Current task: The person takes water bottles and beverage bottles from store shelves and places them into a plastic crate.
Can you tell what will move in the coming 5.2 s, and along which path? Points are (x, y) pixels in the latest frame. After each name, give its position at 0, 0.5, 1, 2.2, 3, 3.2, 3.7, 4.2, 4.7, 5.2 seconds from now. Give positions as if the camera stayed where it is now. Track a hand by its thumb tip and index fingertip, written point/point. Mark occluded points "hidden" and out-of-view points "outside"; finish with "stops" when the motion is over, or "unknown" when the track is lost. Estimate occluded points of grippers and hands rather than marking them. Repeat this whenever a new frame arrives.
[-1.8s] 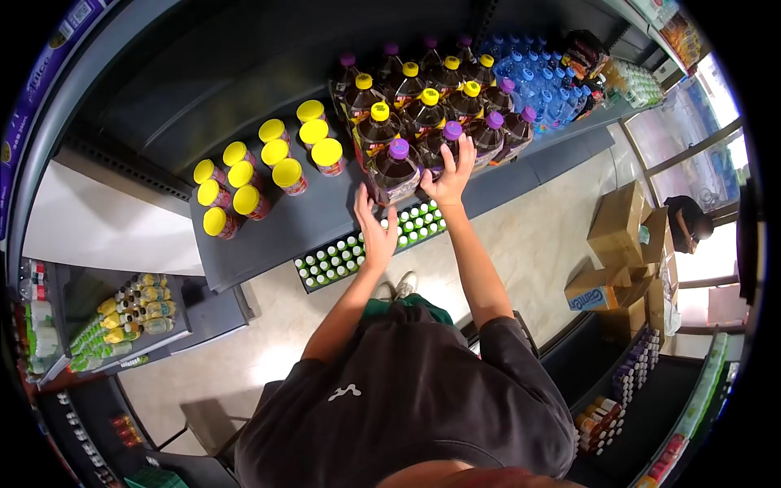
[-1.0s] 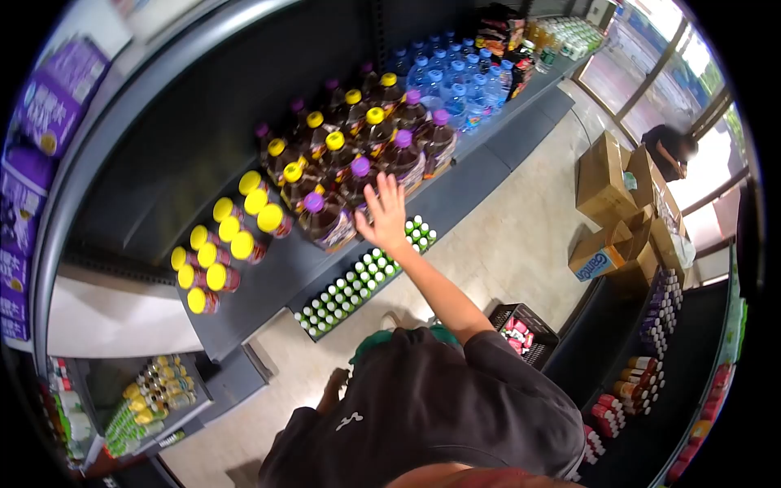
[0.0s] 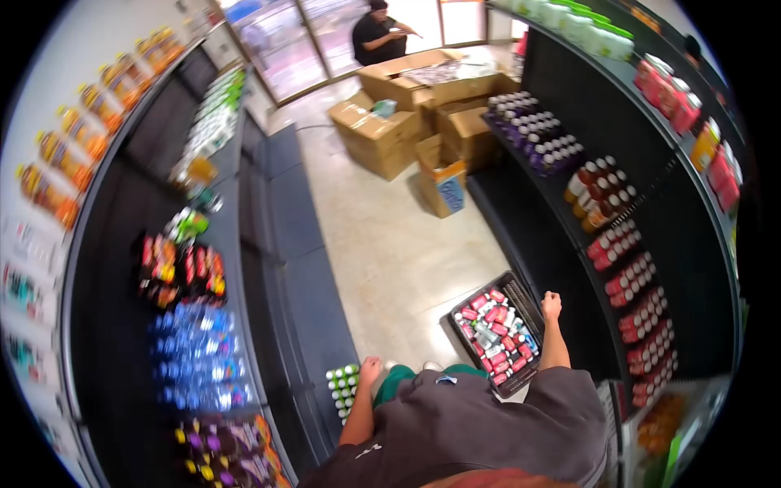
left hand: (380, 359)/(378, 356) (338, 325)/(339, 329) (368, 256)/(367, 259) (482, 261)/(481, 263) (447, 295)/(442, 285) (472, 386)/(475, 383) (496, 384)/(498, 375) (561, 411)/(556, 408) (675, 422)/(680, 416) unknown
right hand: (550, 294)/(546, 298) (463, 349)/(465, 352) (467, 271)/(467, 272) (375, 332)/(370, 331) (391, 415)/(391, 413) (383, 433)/(383, 429) (387, 433)/(385, 427) outside unknown

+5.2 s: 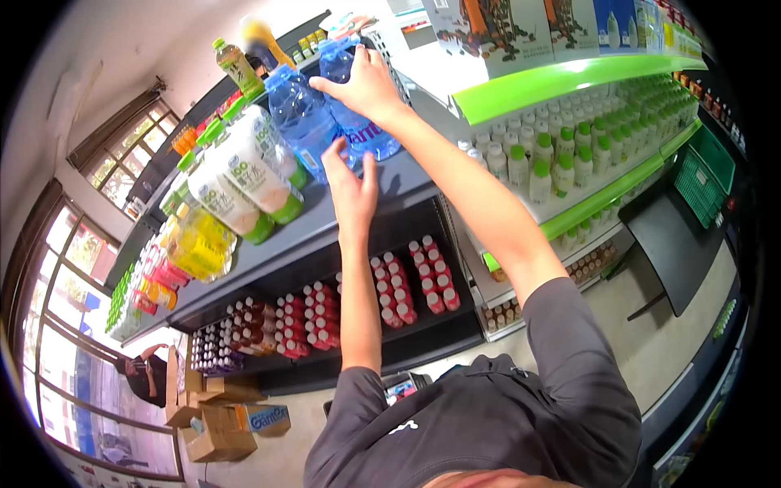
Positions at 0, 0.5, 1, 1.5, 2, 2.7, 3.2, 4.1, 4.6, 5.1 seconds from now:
large blue water bottle with handle: (360, 107) (353, 137) (443, 216) (629, 355) (686, 367) (728, 308) hidden hidden hidden (722, 183)
left hand: (370, 157)/(344, 140) (382, 171)/(346, 144) (465, 228)/(439, 211) (626, 379)/(632, 355) (678, 381)/(696, 355) (725, 314)/(732, 295) unknown
right hand: (315, 86)/(360, 49) (325, 148)/(336, 99) (470, 224)/(473, 183) (643, 357)/(661, 343) (697, 358)/(701, 353) (733, 298)/(733, 296) unknown

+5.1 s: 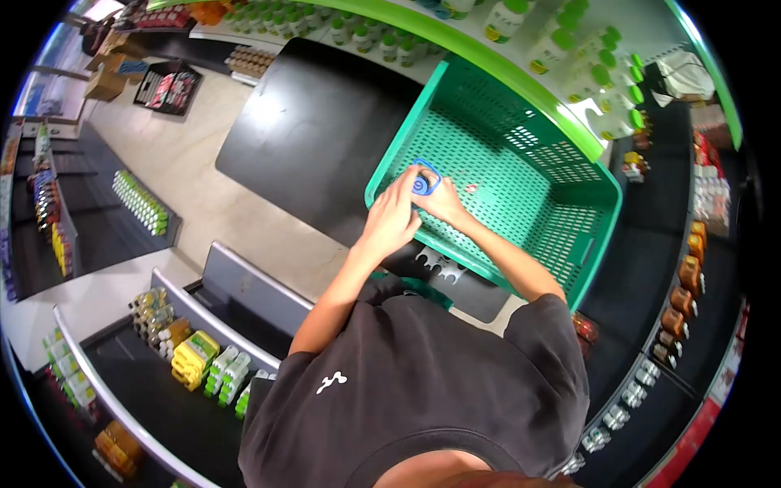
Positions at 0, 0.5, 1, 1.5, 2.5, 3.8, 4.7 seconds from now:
large blue water bottle with handle: (419, 193) (411, 188) (401, 196) stops
left hand: (415, 212)/(414, 169) (416, 210)/(419, 185) (402, 226)/(409, 215) (245, 271)/(252, 267) (162, 218)/(168, 219) (142, 114)/(146, 117) unknown
right hand: (407, 191)/(416, 171) (405, 206)/(408, 173) (436, 163)/(442, 147) (216, 204)/(215, 188) (219, 144)/(227, 147) (181, 95)/(182, 101) unknown

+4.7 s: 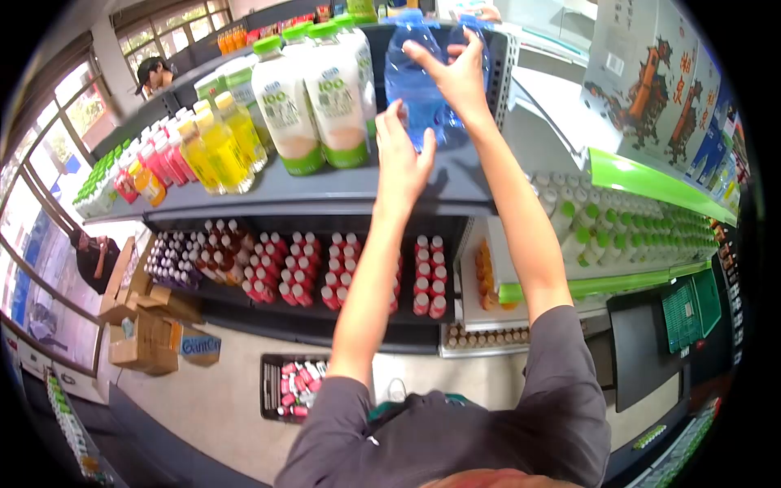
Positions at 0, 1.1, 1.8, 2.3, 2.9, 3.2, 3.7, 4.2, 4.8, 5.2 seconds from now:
large blue water bottle with handle: (416, 81) (565, 390) outside hidden hidden hidden hidden hidden hidden (726, 305)
left hand: (430, 133)/(400, 103) (571, 420)/(596, 371) outside outside (654, 470)/(643, 483) unknown
right hand: (406, 52)/(468, 36) (570, 438)/(607, 399) outside unknown

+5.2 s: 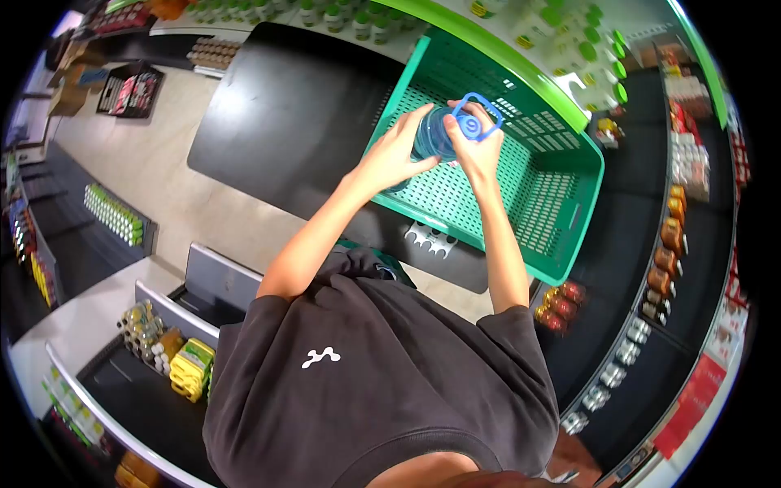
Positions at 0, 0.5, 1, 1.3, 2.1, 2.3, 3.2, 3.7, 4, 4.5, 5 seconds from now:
large blue water bottle with handle: (444, 133) (409, 125) stops
left hand: (438, 163)/(429, 106) (414, 176)/(404, 164) (422, 180)/(416, 166) (357, 210)/(358, 205) (204, 280)/(212, 284) (181, 259)/(187, 264) (124, 219)/(124, 219) (76, 87)/(76, 85) unknown
right hand: (447, 119)/(456, 110) (401, 119)/(415, 112) (405, 128)/(414, 109) (477, 115)/(474, 113) (203, 164)/(212, 148) (200, 160)/(210, 150) (148, 117)/(160, 116) (97, 79)/(100, 77) unknown

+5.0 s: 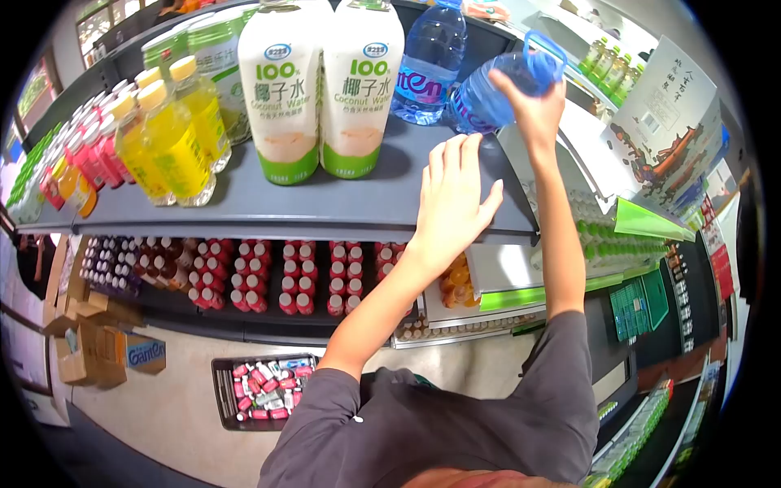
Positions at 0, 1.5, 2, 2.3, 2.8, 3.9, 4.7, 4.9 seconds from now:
large blue water bottle with handle: (500, 90) outside (578, 454) (596, 441) (617, 437) (668, 356) (645, 302) (629, 301)
left hand: (496, 185)/(478, 140) outside (576, 464)/(595, 444) (596, 450)/(607, 431) (621, 443)/(629, 428) (673, 357)/(680, 343) (656, 309)/(657, 295) (645, 307)/(645, 300)
right hand: (494, 76)/(530, 61) outside (609, 447)/(613, 447) (625, 431)/(625, 431) (643, 429)/(640, 429) (684, 356)/(681, 350) (661, 300)/(656, 295) (646, 296)/(639, 292)

